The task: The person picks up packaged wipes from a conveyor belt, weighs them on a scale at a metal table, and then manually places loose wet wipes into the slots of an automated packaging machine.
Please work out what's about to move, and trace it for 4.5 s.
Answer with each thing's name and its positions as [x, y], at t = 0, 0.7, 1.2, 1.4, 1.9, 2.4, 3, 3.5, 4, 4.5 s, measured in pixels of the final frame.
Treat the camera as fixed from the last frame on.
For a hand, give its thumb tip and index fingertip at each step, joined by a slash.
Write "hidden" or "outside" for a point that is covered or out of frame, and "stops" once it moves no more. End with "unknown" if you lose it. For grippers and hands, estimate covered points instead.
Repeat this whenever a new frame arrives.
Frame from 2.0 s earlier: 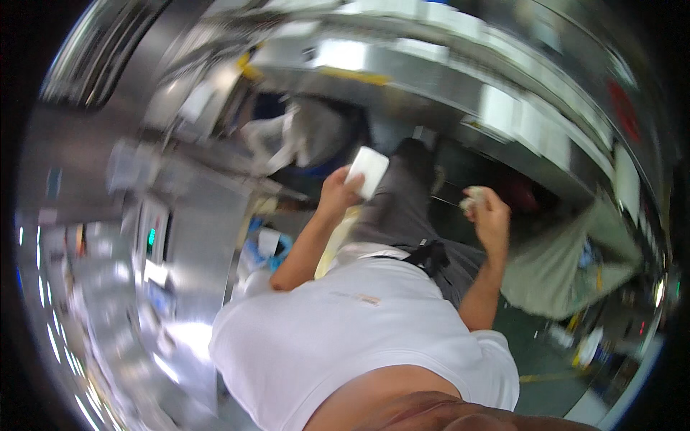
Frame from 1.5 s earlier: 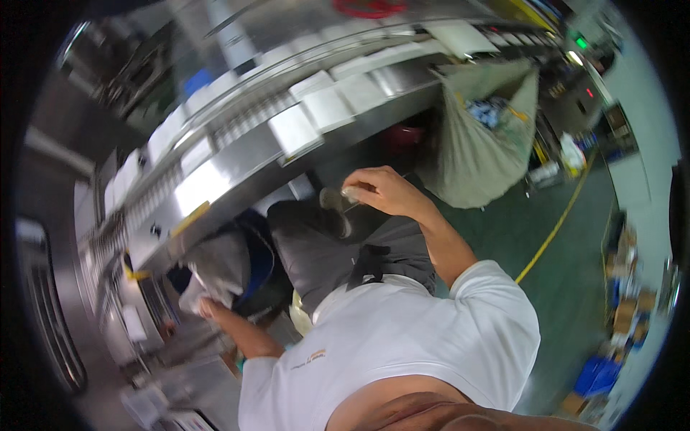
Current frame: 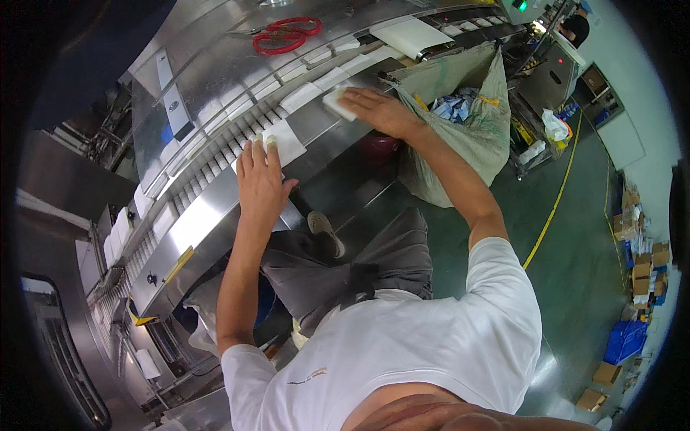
white folded wipe stack: [244, 166] [244, 166] [244, 166] [244, 166] [254, 169] [295, 134] [325, 115] [306, 129] stops
white folded wipe stack: [281, 143] [323, 110] [339, 94] [335, 96] [341, 101] stops
white folded wipe stack: [341, 102] [361, 89] [365, 87] [363, 85] [371, 87] stops
white folded wipe stack: hidden hidden hidden hidden hidden hidden [143, 356] [174, 340] [216, 318] [268, 289]
left hand: [291, 178]/[274, 142] [326, 129]/[319, 112] [349, 114]/[341, 97] [351, 114]/[342, 98] [296, 180]/[266, 153] [300, 150]/[290, 125] [333, 132]/[309, 109] [147, 353]/[144, 363] [139, 342]/[136, 350] [256, 294]/[222, 263]
right hand: [363, 115]/[342, 101] [374, 108]/[361, 85] [375, 105]/[362, 84] [378, 103]/[363, 83] [328, 154]/[302, 120] [329, 203]/[308, 171] [350, 193]/[333, 168] [287, 259]/[265, 251] [265, 283]/[249, 269] [291, 269]/[272, 239]

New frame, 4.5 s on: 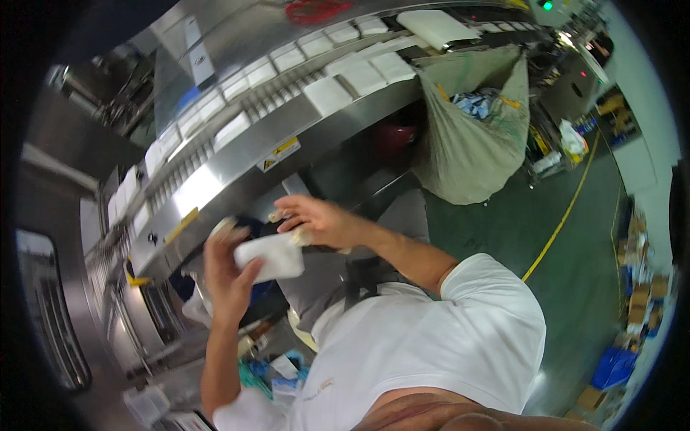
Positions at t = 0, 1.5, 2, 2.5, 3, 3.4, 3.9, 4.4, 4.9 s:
white folded wipe stack: [270, 258] [314, 211] [193, 301] [213, 292] hidden hidden hidden hidden hidden
left hand: [256, 262]/[225, 227] [337, 211]/[325, 186] [201, 303]/[197, 314] [210, 287]/[216, 286] [232, 283]/[224, 285] [259, 282]/[240, 276] outside outside [212, 368]/[210, 372]
right hand: [296, 239]/[280, 207] [354, 168]/[350, 169] [357, 184]/[352, 184] [361, 202]/[363, 202] [346, 200]/[347, 198] [318, 216]/[314, 213] [308, 241]/[305, 242] [310, 250]/[306, 250] [306, 284]/[305, 279]

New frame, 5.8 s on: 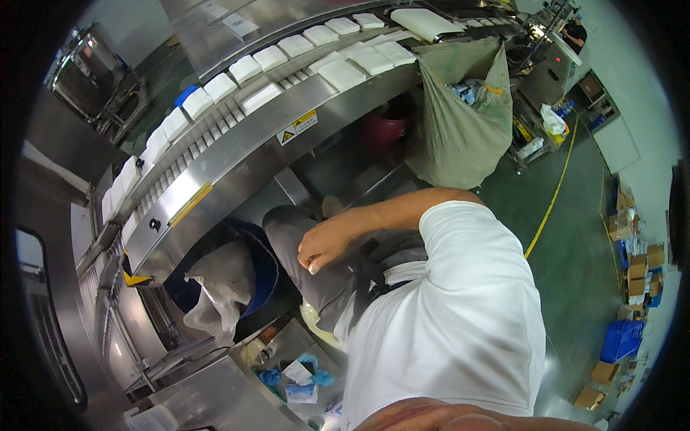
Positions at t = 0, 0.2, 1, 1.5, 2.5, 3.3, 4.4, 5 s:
white folded wipe stack: hidden hidden [292, 261] [320, 202] [338, 173] [352, 164] [354, 166] [354, 170]
left hand: [210, 370]/[206, 375] [210, 383]/[206, 388] [292, 245]/[251, 250] [346, 242]/[295, 201] [313, 187]/[334, 168] [344, 185]/[330, 164] [338, 189]/[328, 167] [332, 185]/[335, 166]
right hand: [316, 273]/[313, 269] [314, 271]/[312, 266] [326, 274]/[271, 226] [329, 215]/[306, 186] [357, 189]/[341, 179] [377, 163]/[386, 151] [370, 143]/[369, 136] [371, 142]/[367, 126]

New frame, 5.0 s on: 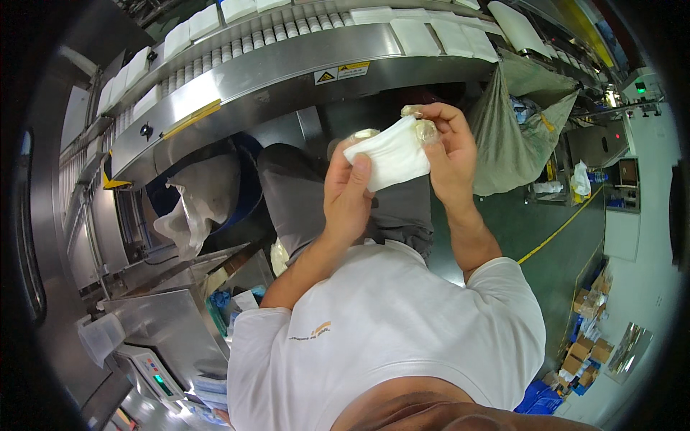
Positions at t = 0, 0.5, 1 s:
white folded wipe stack: [390, 154] [383, 154] [372, 148]
left hand: [359, 157]/[370, 135] [357, 150]/[373, 139] [365, 134]/[365, 129]
right hand: [421, 131]/[425, 110] [402, 153]/[411, 136] [393, 117]/[389, 120]

